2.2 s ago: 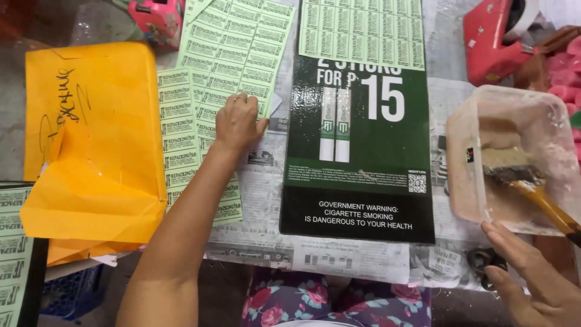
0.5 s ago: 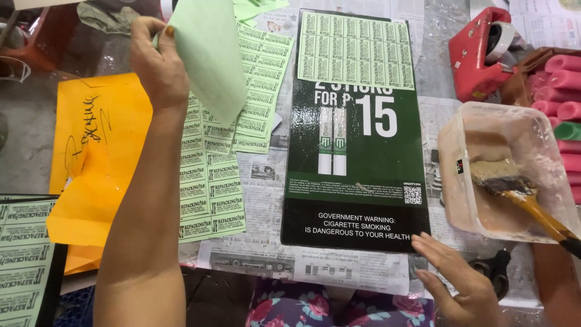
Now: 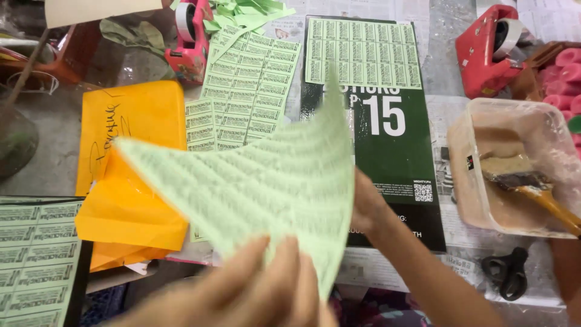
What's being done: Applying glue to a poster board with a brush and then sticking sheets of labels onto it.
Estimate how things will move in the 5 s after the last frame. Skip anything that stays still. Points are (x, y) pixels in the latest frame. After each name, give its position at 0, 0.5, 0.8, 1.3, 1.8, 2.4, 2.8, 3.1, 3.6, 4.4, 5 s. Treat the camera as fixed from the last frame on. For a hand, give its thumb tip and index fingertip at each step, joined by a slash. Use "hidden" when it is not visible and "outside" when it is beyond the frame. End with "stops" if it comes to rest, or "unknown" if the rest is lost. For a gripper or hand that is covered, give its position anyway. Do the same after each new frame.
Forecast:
wide green label sheet: (263, 186) (286, 175) (363, 109) (364, 117) (364, 123) stops
left hand: (299, 300)/(317, 289) (288, 283)/(292, 258) (309, 147)/(323, 142) (321, 154)/(328, 149) (340, 127)/(332, 107) (335, 123)/(317, 103) (336, 124)/(318, 102) (335, 125)/(318, 102) (337, 124)/(319, 102) (326, 100)/(307, 78) (332, 118)/(321, 97)
right hand: (327, 158)/(292, 165) (347, 163)/(348, 156) (412, 121)/(418, 120) (408, 122)/(421, 105) (369, 113)/(384, 96) (356, 116)/(369, 96) stops

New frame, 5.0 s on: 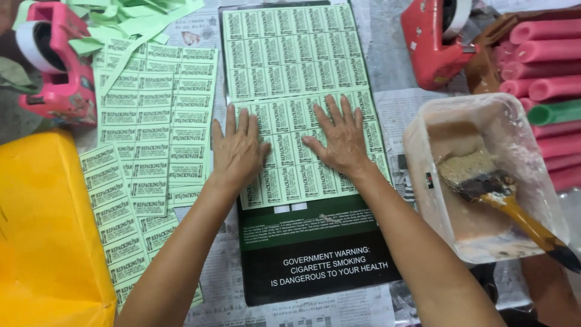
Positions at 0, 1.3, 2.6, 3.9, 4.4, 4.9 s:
narrow green label sheet: (136, 124) (136, 124) (136, 124) (142, 125) (112, 107) (132, 112)
left hand: (270, 143)/(254, 116) (275, 155)/(253, 123) (169, 204)/(146, 213) (155, 170)/(141, 193) (112, 178)/(116, 176) (138, 178)/(136, 181)
right hand: (301, 139)/(314, 107) (328, 121)/(347, 99) (371, 204)/(358, 172) (441, 295)/(439, 252) outside/(347, 321) outside/(323, 321)

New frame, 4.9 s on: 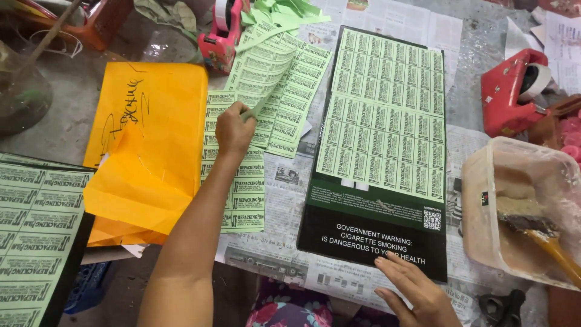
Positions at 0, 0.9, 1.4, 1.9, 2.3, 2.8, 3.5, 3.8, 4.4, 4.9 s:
narrow green label sheet: (261, 73) (364, 178) (370, 247) (374, 217) (370, 218) stops
left hand: (252, 118)/(250, 119) (295, 161)/(267, 140) (309, 248)/(304, 236) (316, 214)/(308, 192) (338, 217)/(338, 194) (341, 221)/(333, 193) (338, 218)/(329, 185) (334, 222)/(330, 186) (304, 235)/(321, 194) (303, 236)/(321, 196)
right hand: (378, 294)/(377, 261) (424, 205)/(418, 198) (422, 266)/(432, 254) (425, 235)/(449, 211) (393, 224)/(406, 204) (390, 223)/(403, 204) (387, 224)/(402, 204) (387, 223)/(402, 203) (387, 225)/(404, 204) (388, 248)/(399, 217)

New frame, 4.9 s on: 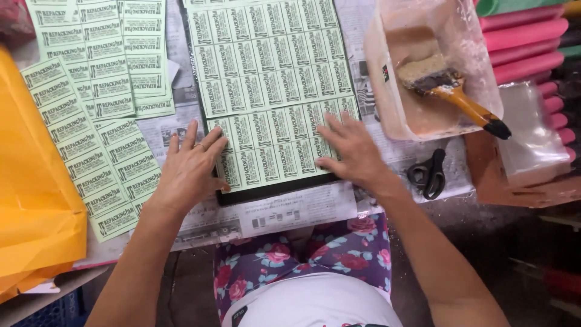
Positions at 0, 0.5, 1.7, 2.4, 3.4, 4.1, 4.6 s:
dark green cigarette poster board: (271, 56) (271, 56) (271, 56) (260, 53) (257, 44) (273, 49) (261, 41)
wide green label sheet: (271, 56) (271, 56) (271, 56) (271, 56) (259, 54) (275, 51) (262, 40)
narrow green label sheet: (285, 144) (289, 142) (289, 142) (288, 140) (296, 119) (296, 133) (295, 144)
left hand: (225, 190)/(226, 141) (216, 190)/(204, 159) (216, 216)/(216, 198) (209, 171)/(225, 165) (202, 158)/(208, 142) (200, 81)/(216, 85) (183, 61)/(181, 26)
right hand: (314, 164)/(314, 128) (344, 178)/(343, 155) (229, 206)/(225, 187) (237, 189)/(229, 159) (264, 145)/(252, 137) (301, 204)/(305, 184) (345, 183)/(352, 190)

